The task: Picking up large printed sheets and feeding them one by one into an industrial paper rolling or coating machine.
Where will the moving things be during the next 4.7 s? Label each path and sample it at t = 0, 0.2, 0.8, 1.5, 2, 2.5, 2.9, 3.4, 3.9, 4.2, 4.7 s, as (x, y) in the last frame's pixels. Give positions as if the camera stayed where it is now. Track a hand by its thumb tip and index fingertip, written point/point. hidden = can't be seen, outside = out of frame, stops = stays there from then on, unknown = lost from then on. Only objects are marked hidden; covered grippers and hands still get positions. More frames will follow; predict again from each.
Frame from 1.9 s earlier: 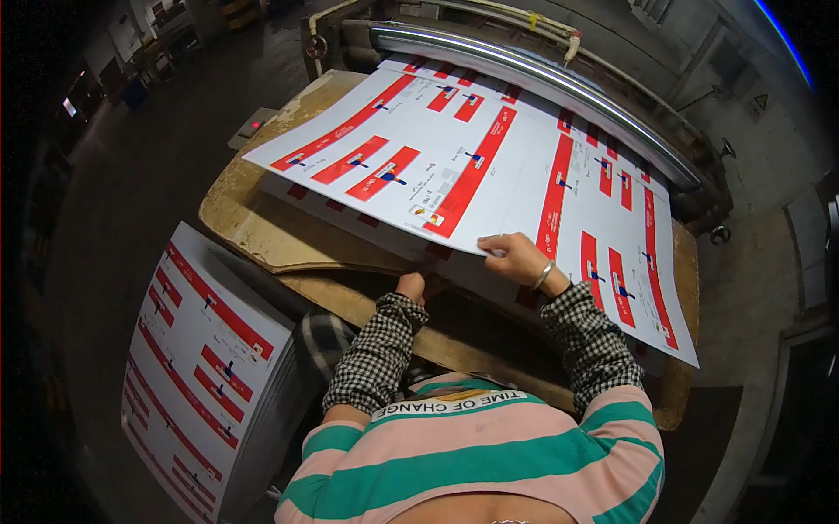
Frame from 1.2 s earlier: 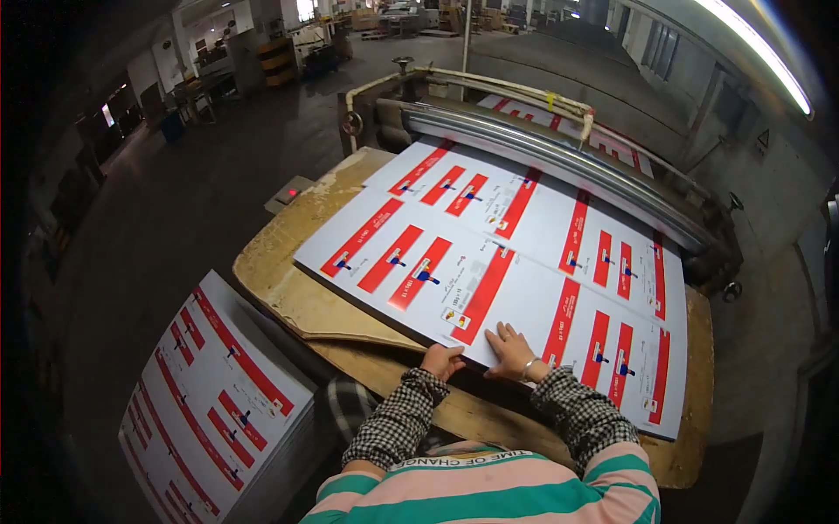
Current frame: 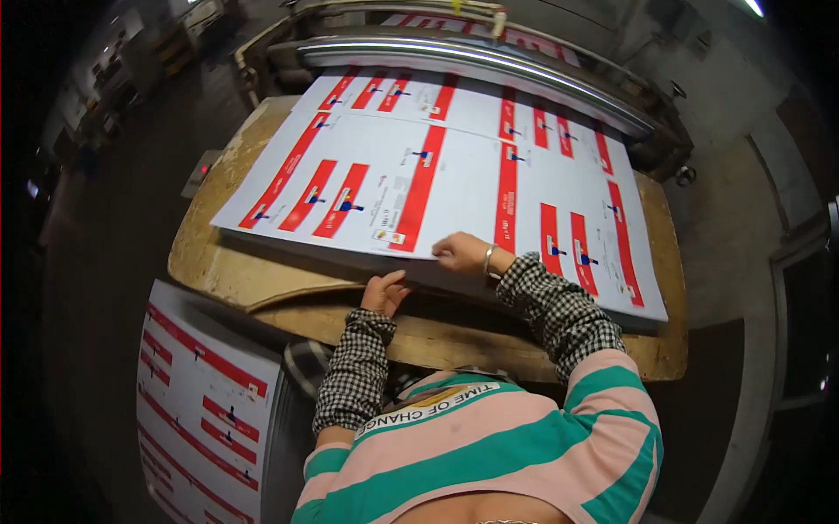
red and white printed sheet: (461, 190) (459, 172) (463, 128) hidden hidden hidden hidden hidden hidden hidden hidden
red and white printed sheet: hidden hidden (447, 220) (463, 159) (469, 103) hidden hidden hidden hidden hidden hidden
red and white printed sheet: hidden hidden hidden hidden (454, 192) (446, 152) (449, 125) hidden hidden hidden hidden
red and white printed sheet: hidden hidden hidden hidden hidden hidden (424, 220) (450, 159) (461, 139) (460, 106) hidden
red and white printed sheet: hidden hidden hidden hidden hidden hidden hidden hidden (426, 254) (426, 254) (457, 161)
right hand: (441, 269)/(439, 259) (434, 268)/(433, 266) (428, 277)/(432, 250) (443, 268)/(438, 263) (439, 281)/(432, 257) (439, 272)/(434, 264) (432, 266)/(429, 236) (440, 248)/(434, 245) (439, 223)/(443, 224) (435, 283)/(425, 255) (439, 271)/(432, 262)

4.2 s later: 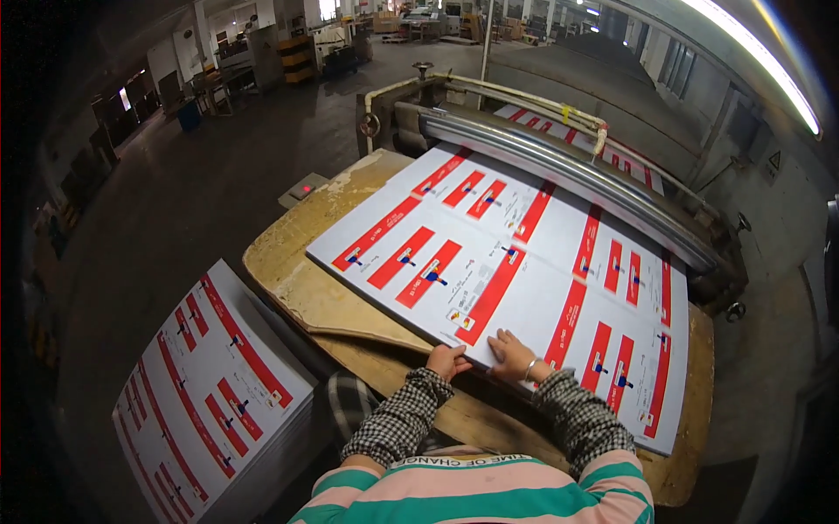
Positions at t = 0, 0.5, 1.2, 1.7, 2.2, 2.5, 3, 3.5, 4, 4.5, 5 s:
red and white printed sheet: (527, 301) (547, 272) (569, 224) hidden hidden hidden hidden hidden hidden hidden hidden
red and white printed sheet: hidden hidden (538, 289) (543, 274) (566, 241) hidden hidden hidden hidden hidden hidden
red and white printed sheet: hidden hidden hidden hidden (528, 315) (549, 286) (549, 260) (569, 214) hidden hidden hidden
red and white printed sheet: hidden hidden hidden hidden hidden hidden (497, 350) (539, 277) (543, 269) (548, 269) (549, 245)
right hand: (492, 370)/(491, 344) (502, 360)/(497, 352) (501, 366)/(500, 345) (499, 358)/(498, 351) (484, 373)/(488, 337) (499, 341)/(499, 340) (500, 324)/(505, 321) (492, 367)/(494, 346) (496, 372)/(502, 345) (513, 345)/(512, 342) (512, 324)/(520, 322)

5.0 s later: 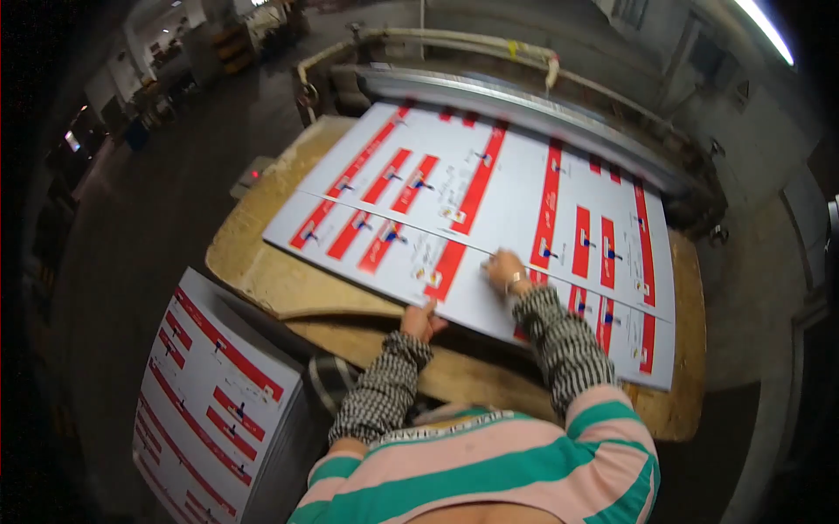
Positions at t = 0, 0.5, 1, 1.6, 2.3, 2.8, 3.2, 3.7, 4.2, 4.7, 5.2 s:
red and white printed sheet: (472, 286) (509, 201) (511, 194) (518, 145) hidden hidden hidden hidden hidden hidden hidden
red and white printed sheet: hidden hidden hidden hidden (470, 278) (499, 223) (503, 214) hidden hidden hidden hidden
red and white printed sheet: hidden hidden hidden hidden hidden hidden hidden (477, 237) (398, 232) (477, 178) hidden
red and white printed sheet: hidden hidden hidden hidden hidden hidden hidden hidden hidden (466, 256) (514, 223)
left hand: (440, 297)/(445, 295) (439, 299)/(448, 299) (437, 302)/(441, 301) (439, 303)/(444, 301) (443, 299)/(446, 295) (434, 308)/(442, 303) (435, 304)/(439, 304) (451, 296)/(449, 301) (458, 292)/(454, 292) (452, 310)/(455, 305) (443, 322)/(449, 327)
right hand: (487, 272)/(496, 268) (487, 283)/(480, 277) (477, 295)/(478, 288) (488, 288)/(484, 286) (476, 302)/(480, 275) (491, 290)/(483, 283) (482, 298)/(481, 287) (495, 295)/(487, 289) (487, 307)/(485, 301) (488, 332)/(478, 288) (495, 312)/(489, 306)

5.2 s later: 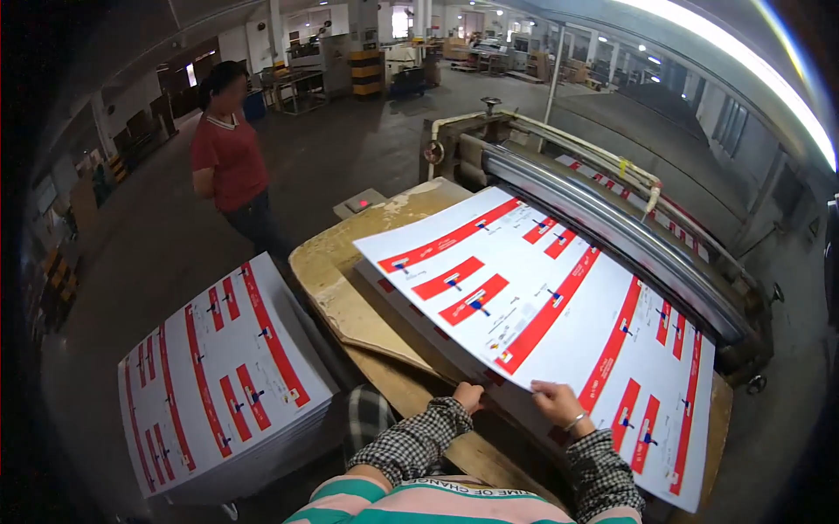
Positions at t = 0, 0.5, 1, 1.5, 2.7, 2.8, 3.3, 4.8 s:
red and white printed sheet: (583, 314) (594, 276) hidden hidden hidden hidden hidden hidden
red and white printed sheet: hidden (518, 357) (572, 304) (572, 308) hidden hidden hidden hidden
red and white printed sheet: hidden hidden hidden hidden (572, 311) (571, 306) (579, 292) hidden
left hand: (482, 390)/(484, 396) (490, 378)/(493, 375) (488, 380)/(485, 386) (488, 380)/(492, 378) (495, 387)/(498, 383) (493, 382)/(491, 386) (490, 378)/(494, 378) (479, 379)/(484, 376)
right hand: (539, 394)/(534, 387) (524, 371)/(537, 361) (546, 379)/(541, 374) (533, 390)/(532, 386) (528, 396)/(529, 385) (541, 377)/(537, 368) (535, 378)/(538, 367) (499, 408)/(513, 371)

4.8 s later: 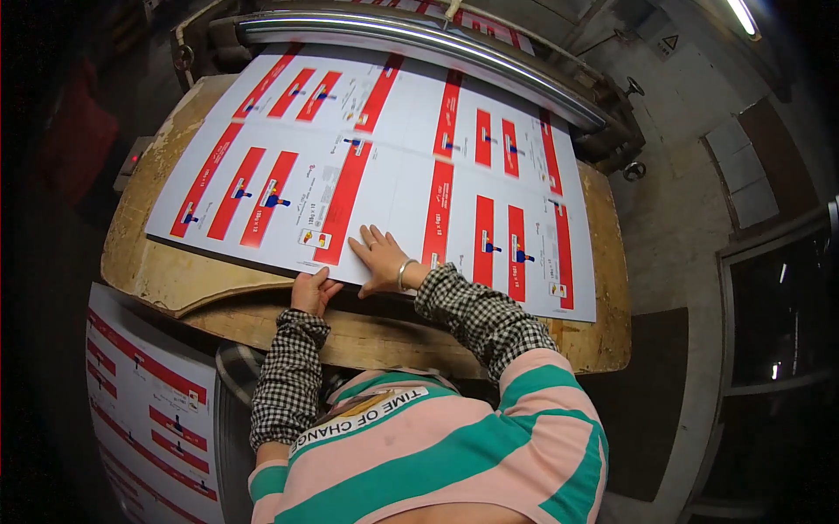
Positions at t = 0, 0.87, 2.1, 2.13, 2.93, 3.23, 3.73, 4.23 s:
red and white printed sheet: (391, 203) (420, 150) hidden hidden hidden hidden hidden hidden
red and white printed sheet: hidden (383, 274) (385, 182) (399, 174) hidden hidden hidden hidden
red and white printed sheet: hidden hidden (357, 298) (357, 298) (377, 229) (376, 218) (393, 198) (420, 119)
left hand: (324, 265)/(329, 259) (340, 273)/(349, 274) (348, 288)/(354, 284) (348, 286)/(353, 282) (356, 300)/(356, 290) (351, 301)/(352, 306) (345, 300)/(349, 291) (351, 303)/(353, 295)
right hand: (361, 284)/(355, 238) (390, 249)/(393, 239) (393, 269)/(393, 260) (390, 264)/(394, 250) (394, 306)/(382, 288) (391, 284)/(384, 281) (384, 291)/(382, 280) (384, 322)/(375, 280)

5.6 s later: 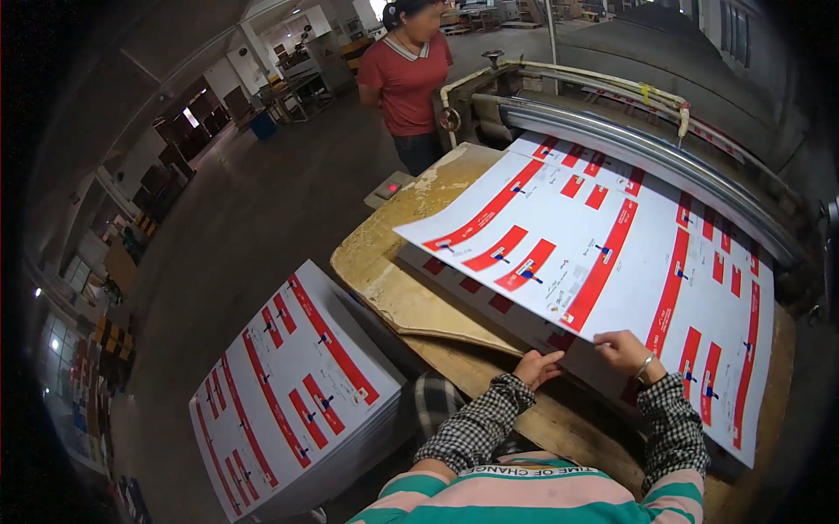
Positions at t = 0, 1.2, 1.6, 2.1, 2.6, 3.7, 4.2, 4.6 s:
red and white printed sheet: (636, 269) (660, 189) hidden hidden hidden hidden hidden hidden
red and white printed sheet: hidden (637, 269) (635, 257) (636, 260) (647, 222) hidden hidden hidden
red and white printed sheet: hidden hidden hidden hidden (584, 320) (646, 234) (651, 195) hidden
red and white printed sheet: hidden hidden hidden hidden hidden (583, 338) (635, 263) (639, 262)
right hand: (599, 353)/(598, 346) (588, 356)/(589, 352) (580, 368)/(587, 361) (595, 352)/(593, 347) (588, 336)/(597, 321) (596, 326)/(602, 316) (604, 337)/(601, 331) (589, 367)/(587, 347)

